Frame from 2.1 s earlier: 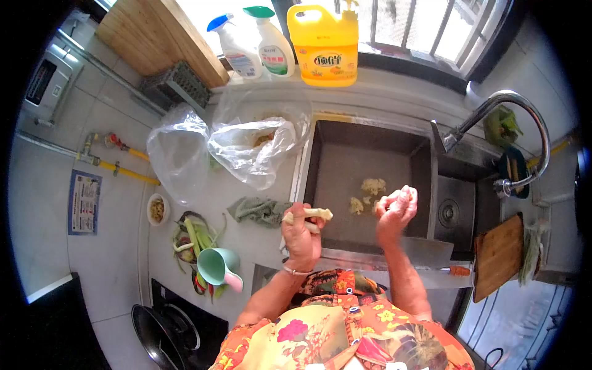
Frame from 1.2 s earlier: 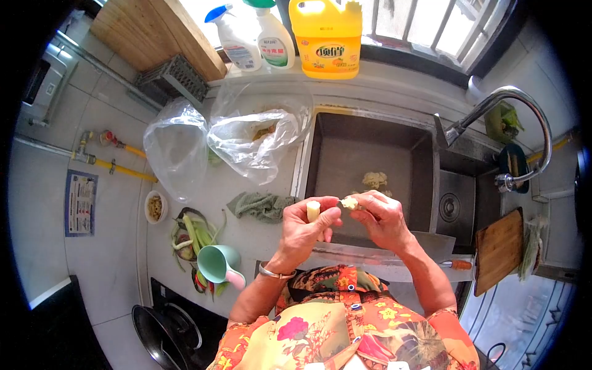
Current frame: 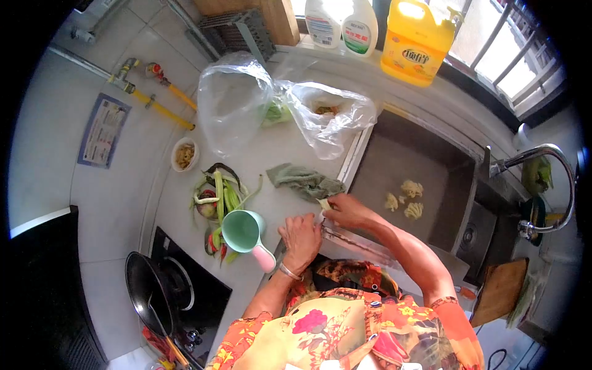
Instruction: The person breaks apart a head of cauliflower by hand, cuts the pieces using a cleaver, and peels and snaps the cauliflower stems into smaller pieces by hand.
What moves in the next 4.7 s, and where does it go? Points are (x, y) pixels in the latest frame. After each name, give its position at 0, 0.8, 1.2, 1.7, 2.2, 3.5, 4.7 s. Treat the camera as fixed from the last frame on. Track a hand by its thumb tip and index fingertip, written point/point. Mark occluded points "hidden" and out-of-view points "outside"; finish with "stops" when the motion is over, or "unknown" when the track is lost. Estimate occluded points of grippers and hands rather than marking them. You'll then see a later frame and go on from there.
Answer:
long pale cauliflower stem: (325, 204) (356, 198) (361, 210) (381, 213) (405, 211) (404, 209) (409, 199)
left hand: (317, 227)/(312, 219) (317, 204)/(313, 194) (353, 210)/(352, 225) (374, 215)/(377, 229) (399, 217)/(395, 227) (400, 209)/(400, 224) (390, 209)/(386, 207)
right hand: (325, 213)/(330, 212) (355, 209)/(357, 203) (375, 216)/(369, 199) (398, 218)/(390, 195) (405, 224)/(402, 209) (413, 219)/(407, 204) (412, 198)/(402, 195)

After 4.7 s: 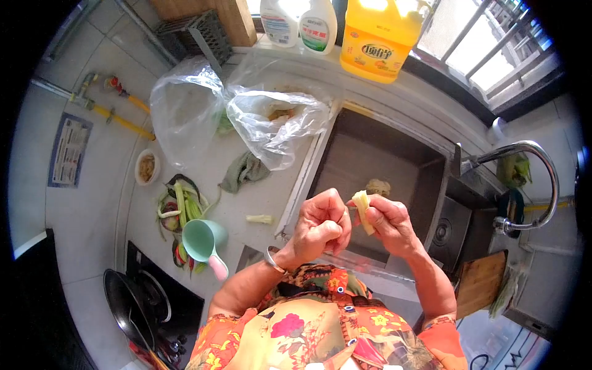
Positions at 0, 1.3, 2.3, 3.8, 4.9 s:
long pale cauliflower stem: (364, 211) (367, 197) (364, 203) (362, 192) (360, 153)
left hand: (339, 226)/(334, 223) (353, 205)/(354, 214) (348, 198)/(350, 209) (348, 191)/(354, 201) (287, 110)/(275, 119)
right hand: (366, 210)/(356, 207) (371, 195)/(359, 194) (369, 204)/(373, 207) (364, 188)/(365, 199) (362, 145)/(354, 150)

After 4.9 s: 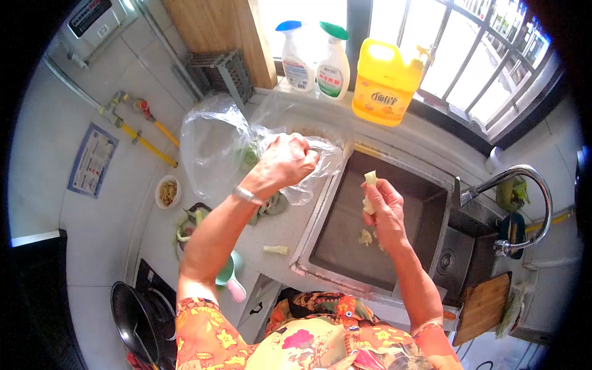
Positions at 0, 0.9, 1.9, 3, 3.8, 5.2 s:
long pale cauliflower stem: (370, 191) (323, 161) (385, 179) (410, 258) (408, 248) (392, 241)
clear plastic bag with vegetable scraps: (300, 157) (292, 148) (315, 159) stops
left hand: (310, 154)/(299, 161) (303, 137)/(293, 143) (317, 161)/(307, 162) (402, 260)/(405, 261) (393, 276)/(398, 277) (379, 249)/(383, 255)
right hand: (371, 185)/(365, 189) (341, 165)/(338, 158) (384, 188)/(383, 182) (405, 265)/(405, 255) (417, 241)/(405, 240) (395, 244)/(390, 239)

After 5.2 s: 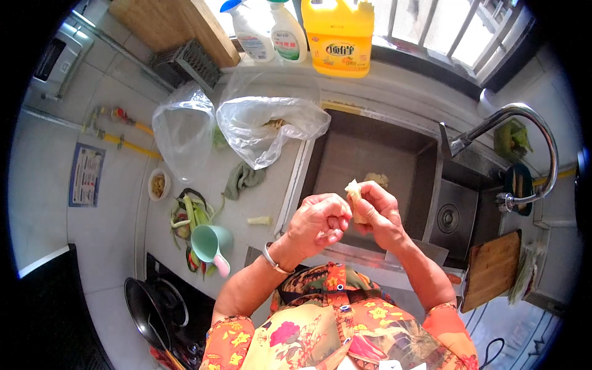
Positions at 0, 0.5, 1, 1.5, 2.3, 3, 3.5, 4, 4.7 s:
long pale cauliflower stem: (355, 198) (355, 210) (347, 209) (345, 198) (348, 205) (338, 204) (348, 198) (364, 176) (353, 178)
left hand: (340, 208)/(345, 214) (337, 202)/(338, 214) (336, 202)/(337, 216) (336, 200)/(338, 214) (316, 211)/(307, 224) (329, 197)/(326, 214) (335, 203)/(335, 222) (279, 166)/(281, 187) (263, 120)/(279, 109)
right hand: (358, 201)/(353, 196) (361, 201)/(347, 195) (351, 204)/(338, 197) (347, 205)/(343, 208) (354, 194)/(344, 213) (344, 211)/(348, 210) (353, 192)/(344, 203) (371, 168)/(360, 181) (358, 171)/(348, 186)

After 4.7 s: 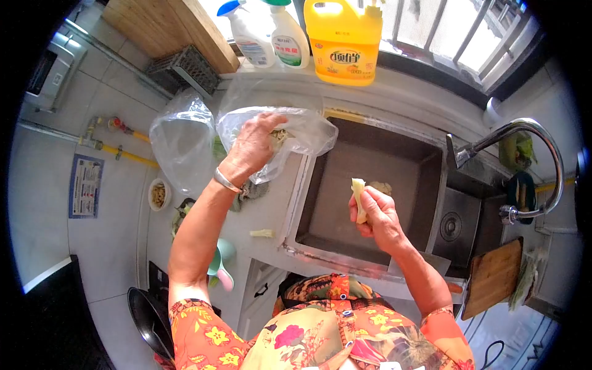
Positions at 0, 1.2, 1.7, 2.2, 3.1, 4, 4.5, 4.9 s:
long pale cauliflower stem: (359, 199) (340, 209) (354, 213) (364, 205) (356, 232) (349, 227) (343, 222) (340, 219)
left hand: (265, 136)/(282, 123) (327, 204)/(332, 210) (338, 214)/(343, 218) (329, 257)/(334, 258) (340, 221)/(339, 233) (341, 213)/(340, 232) (339, 219)/(341, 236) (338, 219)/(341, 229)
right hand: (364, 193)/(353, 206) (346, 214)/(349, 207) (361, 204)/(346, 215) (372, 196)/(358, 205) (359, 223)/(351, 239) (350, 217)/(344, 233) (347, 224)/(348, 238) (344, 226)/(348, 231)

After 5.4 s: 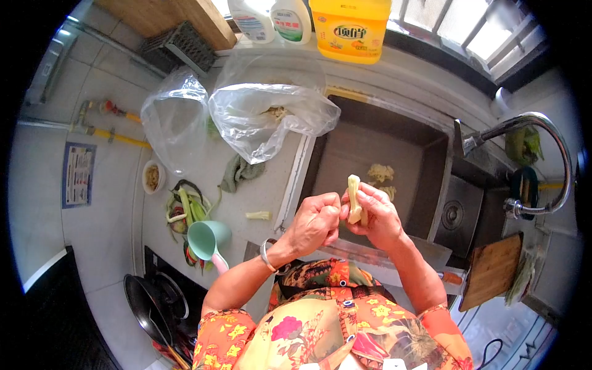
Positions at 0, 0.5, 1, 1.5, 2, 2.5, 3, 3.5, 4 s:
long pale cauliflower stem: (354, 199) (346, 218) (342, 225) (346, 234) (344, 232) (340, 236) (338, 240) (332, 242) (322, 234)
left hand: (336, 204)/(333, 220) (344, 224)/(347, 238) (338, 229)/(341, 246) (335, 232)/(336, 250) (341, 243)/(334, 257) (338, 249)/(337, 262) (338, 248)/(337, 264) (329, 243)/(329, 261) (311, 238)/(310, 255)
right hand: (360, 191)/(349, 200) (351, 207)/(346, 220) (345, 213)/(345, 227) (350, 213)/(347, 225) (337, 215)/(346, 225) (335, 215)/(338, 234) (333, 220)/(334, 240) (325, 221)/(332, 239) (331, 240)/(328, 214)

